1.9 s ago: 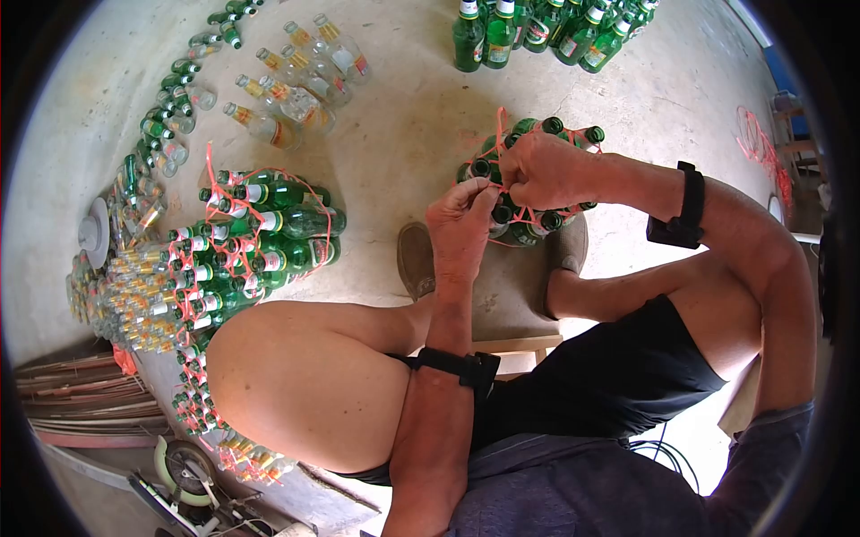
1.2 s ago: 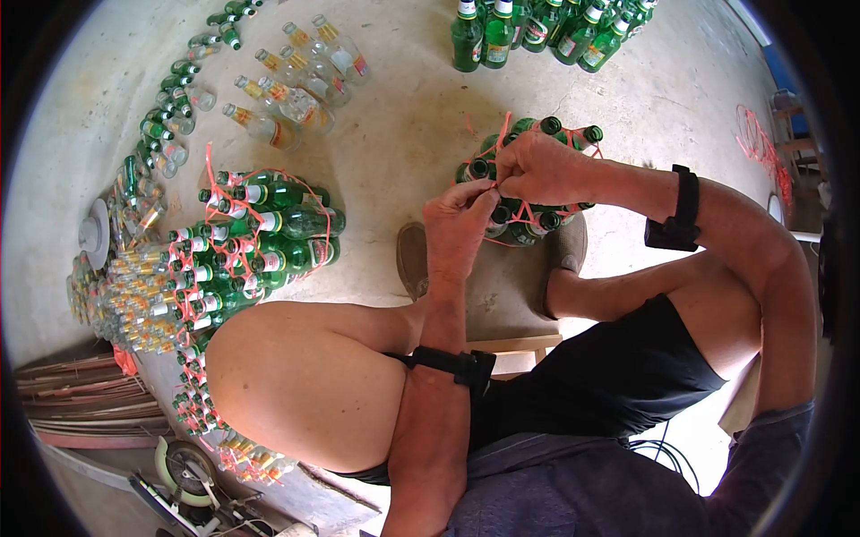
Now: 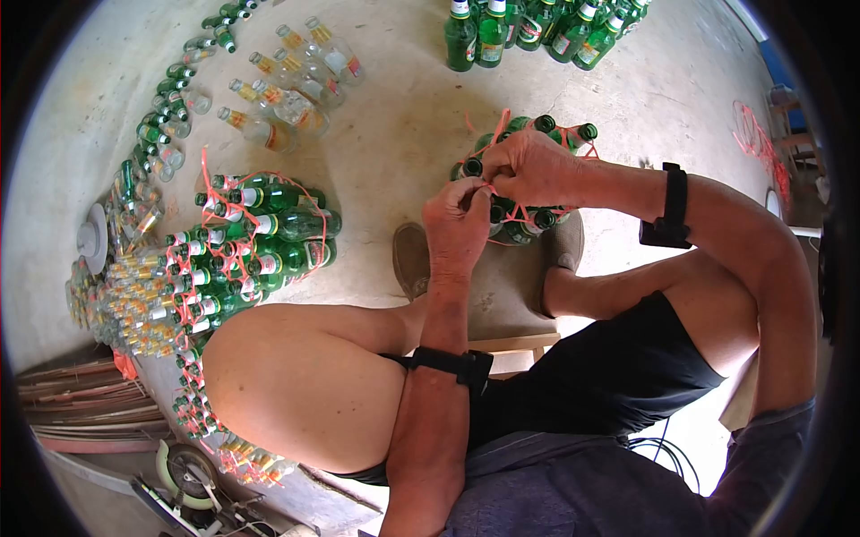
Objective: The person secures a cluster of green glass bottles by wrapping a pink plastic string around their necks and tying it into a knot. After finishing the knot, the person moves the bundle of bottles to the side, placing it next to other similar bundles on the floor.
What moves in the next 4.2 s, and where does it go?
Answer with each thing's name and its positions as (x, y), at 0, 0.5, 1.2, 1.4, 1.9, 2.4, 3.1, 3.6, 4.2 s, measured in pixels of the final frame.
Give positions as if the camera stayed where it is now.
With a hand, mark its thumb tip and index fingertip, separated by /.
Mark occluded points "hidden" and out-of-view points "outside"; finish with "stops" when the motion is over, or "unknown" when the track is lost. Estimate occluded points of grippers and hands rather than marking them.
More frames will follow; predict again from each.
right hand: (504, 181)/(502, 183) (502, 190)/(509, 188) (497, 184)/(504, 194) (494, 184)/(503, 193) (491, 178)/(504, 189) (497, 181)/(506, 190) (491, 183)/(507, 193) (486, 176)/(503, 187) (489, 173)/(504, 182)

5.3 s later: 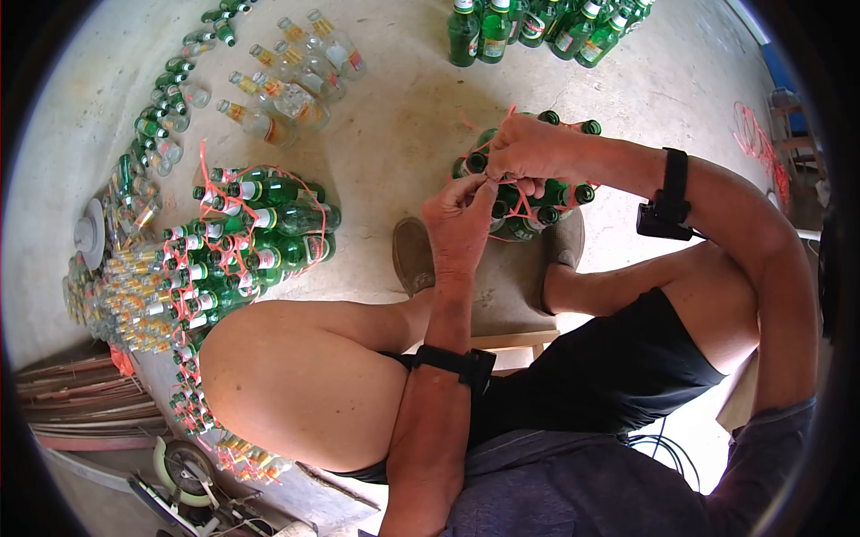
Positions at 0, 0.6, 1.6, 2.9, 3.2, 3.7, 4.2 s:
pink plastic string: (500, 181) (496, 179) (493, 176) (496, 178) (495, 180) (493, 181) (472, 176)
right hand: (491, 172)/(508, 180) (493, 168)/(510, 178) (509, 173)/(507, 175) (510, 169)/(514, 165) (499, 169)/(502, 176) (495, 175)/(505, 180) (469, 185)/(480, 185)

